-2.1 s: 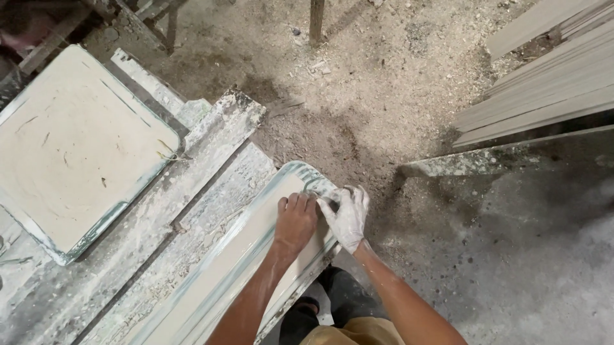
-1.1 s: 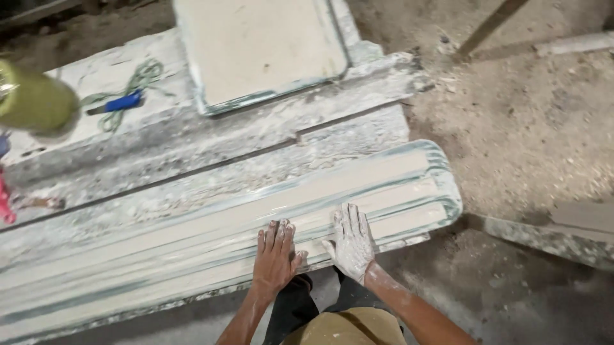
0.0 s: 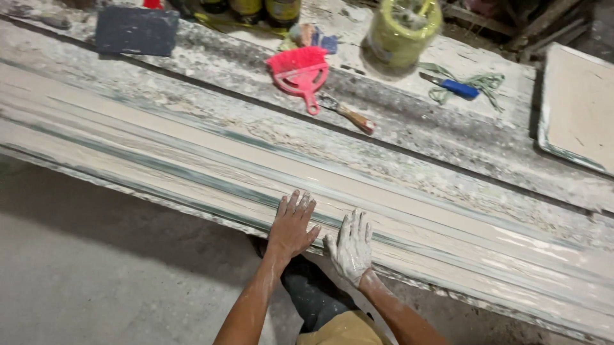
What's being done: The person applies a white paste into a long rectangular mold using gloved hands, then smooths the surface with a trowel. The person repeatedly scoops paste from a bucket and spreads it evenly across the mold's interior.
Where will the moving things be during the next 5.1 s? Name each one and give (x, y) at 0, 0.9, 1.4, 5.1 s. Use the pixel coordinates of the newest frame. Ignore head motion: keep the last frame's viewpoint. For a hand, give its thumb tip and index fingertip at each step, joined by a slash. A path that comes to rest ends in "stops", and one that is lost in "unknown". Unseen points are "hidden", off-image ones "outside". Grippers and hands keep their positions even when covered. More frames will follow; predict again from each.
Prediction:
left hand: (320, 229)/(313, 203) (89, 151)/(80, 125) (0, 111)/outside outside
right hand: (327, 238)/(348, 217) (120, 174)/(145, 154) (29, 129)/(57, 112) outside

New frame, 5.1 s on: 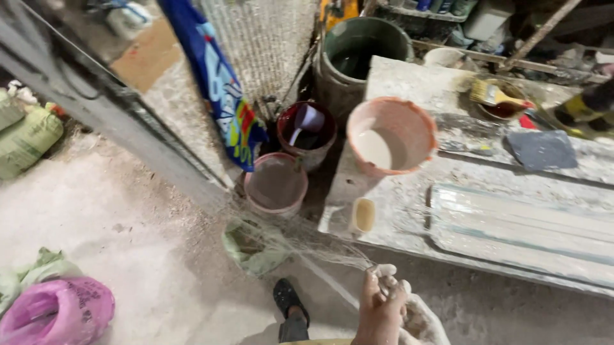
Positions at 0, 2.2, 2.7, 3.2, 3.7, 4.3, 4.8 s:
bundle of long white fiber strands: (307, 247) (589, 256) outside outside outside outside outside
left hand: (404, 290)/(394, 272) (401, 208)/(395, 202) (370, 207)/(367, 198) (522, 227)/(506, 220) outside outside outside

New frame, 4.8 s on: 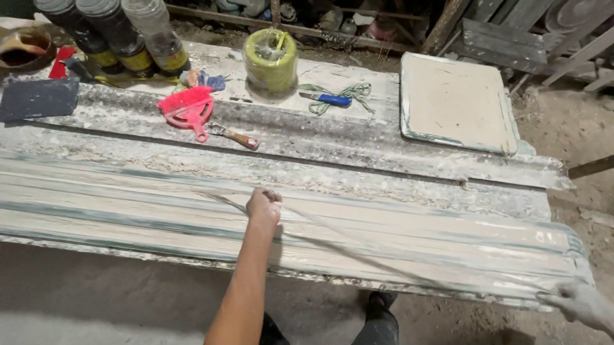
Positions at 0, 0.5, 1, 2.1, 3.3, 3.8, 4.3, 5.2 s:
bundle of long white fiber strands: (283, 206) (341, 223) (383, 230) (421, 245) (438, 243) (442, 236) hidden hidden
left hand: (263, 190)/(262, 191) (312, 212)/(312, 210) (394, 222)/(397, 221) (494, 270)/(472, 245) (512, 251)/(499, 248) (510, 251)/(510, 247) (489, 269)/(485, 245) (350, 254)/(338, 229)
right hand: (540, 297)/(560, 311) (599, 244)/(579, 240) (556, 242)/(544, 245) (529, 255)/(533, 259) (506, 254)/(509, 253) (505, 249)/(510, 250) (513, 253)/(522, 244) (379, 257)/(393, 235)

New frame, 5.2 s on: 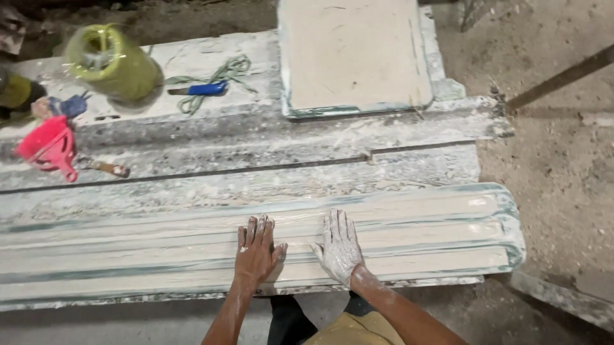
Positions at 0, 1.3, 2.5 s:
left hand: (284, 245)/(269, 221) (11, 246)/outside outside
right hand: (312, 245)/(327, 217) (4, 261)/outside outside

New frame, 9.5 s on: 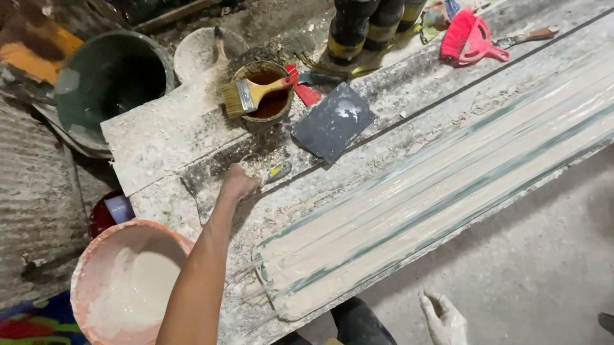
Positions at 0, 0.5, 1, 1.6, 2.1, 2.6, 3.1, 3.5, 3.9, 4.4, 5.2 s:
olive-yellow twine loop: hidden hidden hidden (255, 238) (252, 227) (252, 227) (252, 227) (252, 227) (252, 227) (252, 227) (259, 250)
plaster-coated twine loop: hidden hidden (228, 163) (268, 236) (243, 263) (237, 264) (261, 255) (266, 252) (260, 250) (259, 258) hidden
left hand: (258, 186)/(244, 179) (233, 189)/(215, 158) (223, 166)/(227, 165) (259, 241)/(252, 228) (245, 269)/(237, 264) (230, 281)/(227, 274) (263, 258)/(244, 260) (267, 254)/(243, 256) (263, 253)/(246, 254) (245, 255)/(235, 251) (246, 260)/(232, 254)
right hand: (424, 302)/(426, 298) (389, 249)/(391, 240) (328, 223)/(328, 214) (274, 236)/(276, 236) (254, 259)/(252, 253) (243, 257)/(247, 254) (275, 252)/(284, 249) (305, 237)/(313, 231) (299, 268)/(293, 250) (312, 238)/(310, 232) (269, 245)/(270, 225)

